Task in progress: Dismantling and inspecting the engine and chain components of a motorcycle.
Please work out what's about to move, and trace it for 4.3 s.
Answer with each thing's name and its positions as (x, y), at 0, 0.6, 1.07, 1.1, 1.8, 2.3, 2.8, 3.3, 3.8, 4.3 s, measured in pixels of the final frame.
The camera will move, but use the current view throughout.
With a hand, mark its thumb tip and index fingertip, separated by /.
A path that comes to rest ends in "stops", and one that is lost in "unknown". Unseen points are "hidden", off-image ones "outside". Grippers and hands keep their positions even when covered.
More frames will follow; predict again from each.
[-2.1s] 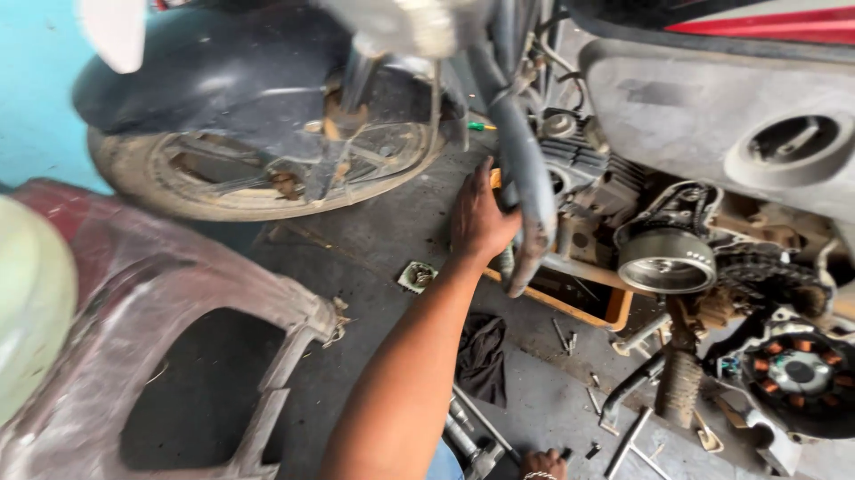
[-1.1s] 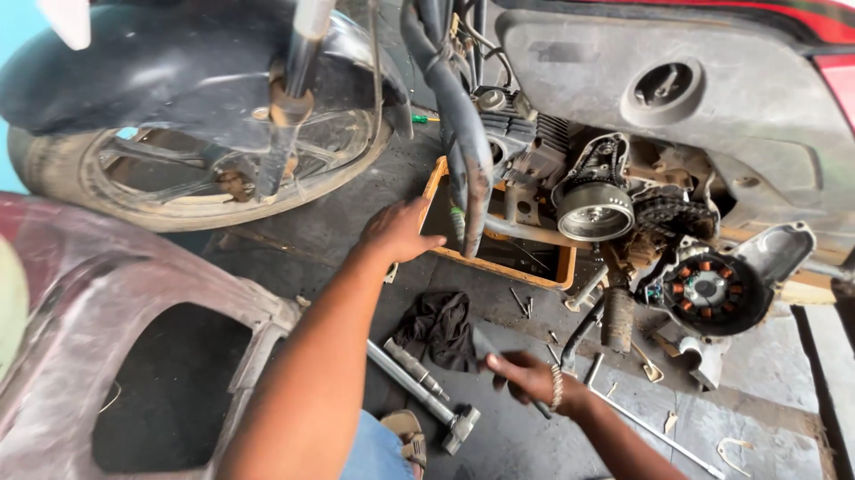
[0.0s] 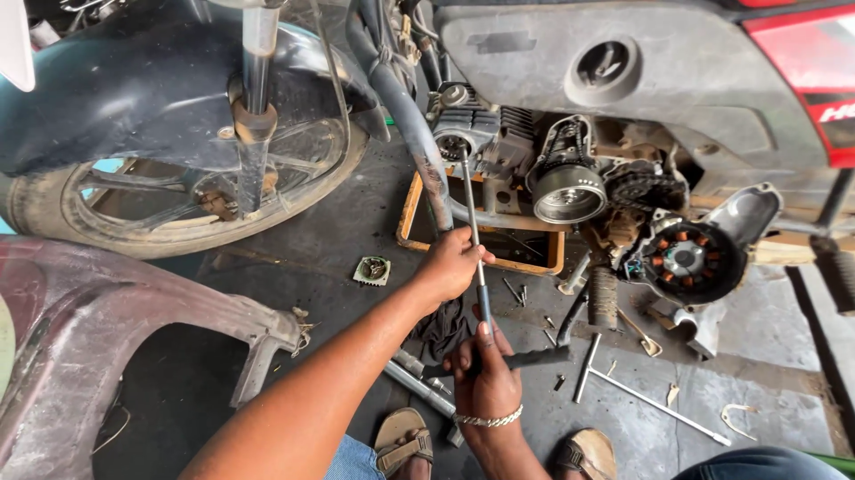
long T-handle socket wrench with dark grip: (481, 277) (476, 262) (461, 264) (459, 265) (463, 268) (499, 261) (482, 259) (480, 275) (472, 268) (464, 265)
left hand: (483, 246)/(484, 247) (478, 244)/(468, 249) (562, 405)/(518, 366) (559, 400)/(520, 357) (536, 368)/(503, 376) (415, 312)/(430, 335) (493, 264)/(494, 273) (477, 254)/(485, 255) (475, 259)/(478, 269) (480, 269)/(473, 258)
right hand: (485, 326)/(471, 309) (482, 311)/(465, 293) (439, 327)/(435, 323) (441, 322)/(437, 328) (442, 351)/(435, 361) (521, 336)/(530, 307) (484, 357)/(492, 298) (483, 332)/(467, 324) (472, 325)/(456, 316) (482, 321)/(457, 320)

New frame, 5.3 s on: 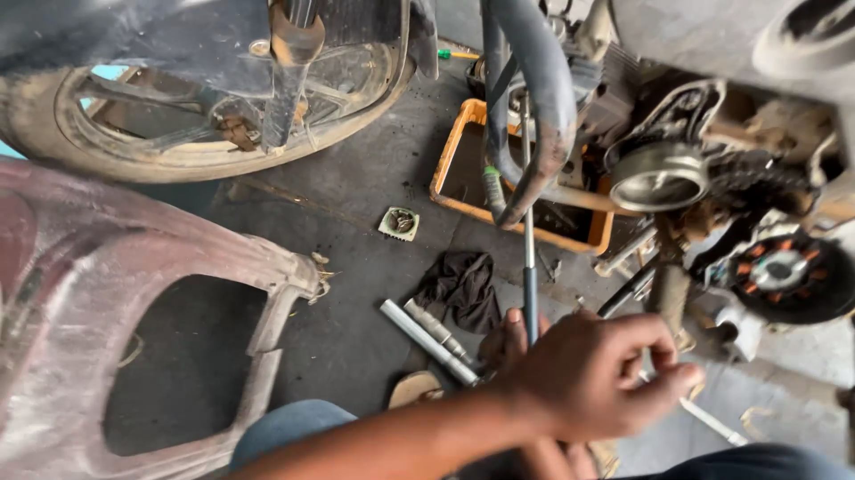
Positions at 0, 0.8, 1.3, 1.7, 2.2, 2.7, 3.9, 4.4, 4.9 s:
long T-handle socket wrench with dark grip: (529, 251) (538, 242) (532, 249) (541, 259) (543, 255) (533, 256) (531, 272) (512, 255) (517, 251)
left hand: (694, 391)/(656, 387) (625, 363)/(575, 385) (558, 361)/(506, 352) (538, 358)/(484, 362) (576, 316)/(544, 303) (641, 383)/(599, 381) (519, 376)/(484, 384) (593, 396)/(581, 368) (614, 396)/(589, 368)
right hand: (524, 303)/(514, 325) (552, 309)/(526, 312) (518, 341)/(536, 314) (519, 369)/(548, 355) (540, 310)/(524, 302) (519, 316)/(512, 310) (534, 368)/(490, 364) (518, 306)/(502, 302) (514, 306)/(501, 296)

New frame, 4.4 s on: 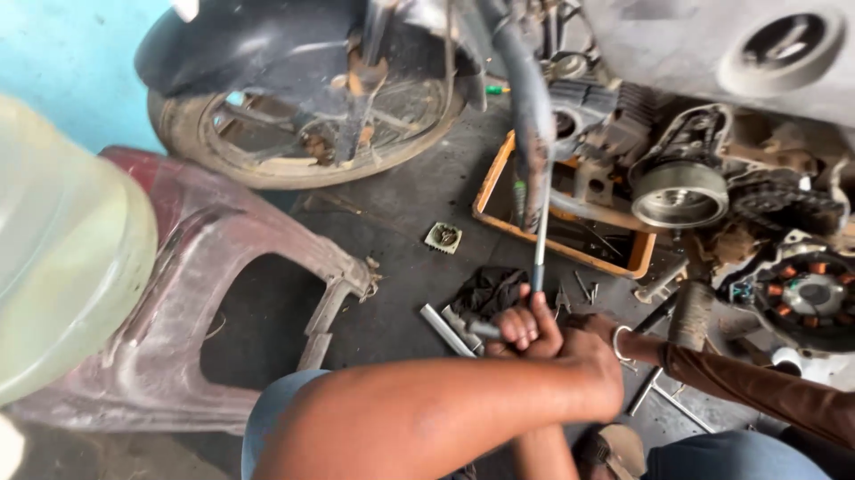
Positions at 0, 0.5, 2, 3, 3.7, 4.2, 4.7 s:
long T-handle socket wrench with dark grip: (540, 249) (545, 246) (584, 256) (575, 255) (577, 237) (577, 234) (568, 238)
left hand: (614, 385)/(604, 360) (633, 383)/(612, 359) (602, 234)/(602, 257) (585, 240)/(589, 255) (585, 236)/(590, 249) (584, 238)/(588, 249) (532, 194)/(533, 198)
right hand: (543, 294)/(528, 287) (539, 294)/(528, 284) (603, 390)/(644, 361) (615, 306)/(606, 306) (571, 305)/(570, 320) (572, 301)/(564, 312) (552, 282)/(555, 293)

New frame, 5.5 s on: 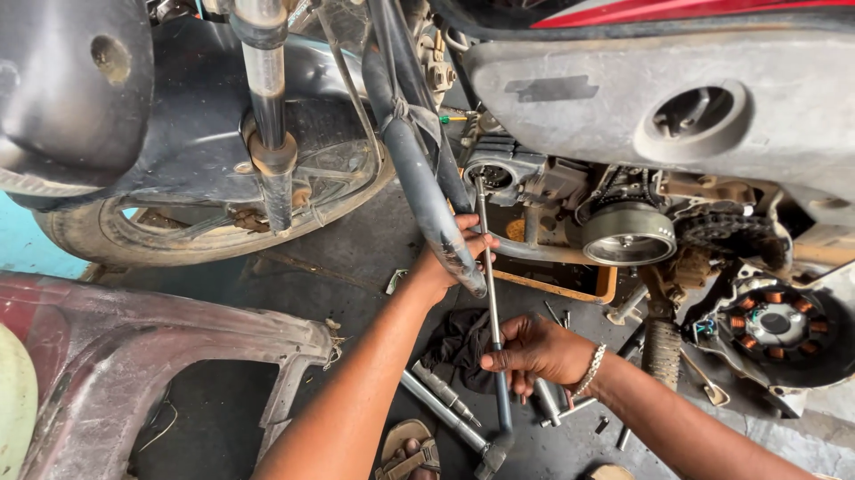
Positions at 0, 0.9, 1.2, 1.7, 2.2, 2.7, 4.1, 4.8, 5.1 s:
long T-handle socket wrench with dark grip: (492, 301) (495, 310) (496, 308) (492, 322) (490, 314) (500, 315) (540, 334) (535, 334) (542, 329)
left hand: (487, 237)/(481, 219) (508, 217)/(497, 216) (509, 211)/(508, 211) (507, 192)/(504, 193) (501, 157)/(500, 176) (494, 158)/(507, 175) (486, 179)/(504, 204) (487, 183)/(481, 188) (485, 185)/(480, 182)
right hand: (487, 366)/(494, 369) (493, 363)/(490, 359) (480, 352)/(481, 356) (491, 390)/(490, 378) (486, 374)/(492, 364) (493, 370)/(493, 360) (548, 397)/(548, 402) (540, 376)/(542, 385) (543, 366)/(549, 382)

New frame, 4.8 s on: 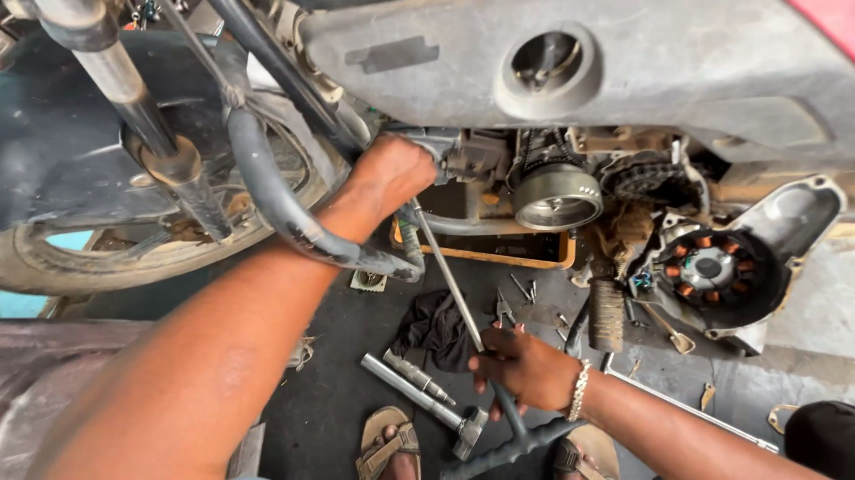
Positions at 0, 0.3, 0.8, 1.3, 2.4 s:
long T-handle socket wrench with dark grip: (468, 320) (474, 314) (469, 307) (449, 297) (428, 294)
left hand: (412, 169)/(407, 175) (409, 171)/(404, 169) (399, 168)/(392, 172) (350, 270)/(362, 287) (363, 336)/(353, 332)
right hand: (474, 363)/(479, 372) (476, 353)/(486, 367) (470, 349)/(475, 361) (451, 339)/(452, 348) (422, 339)/(427, 347)

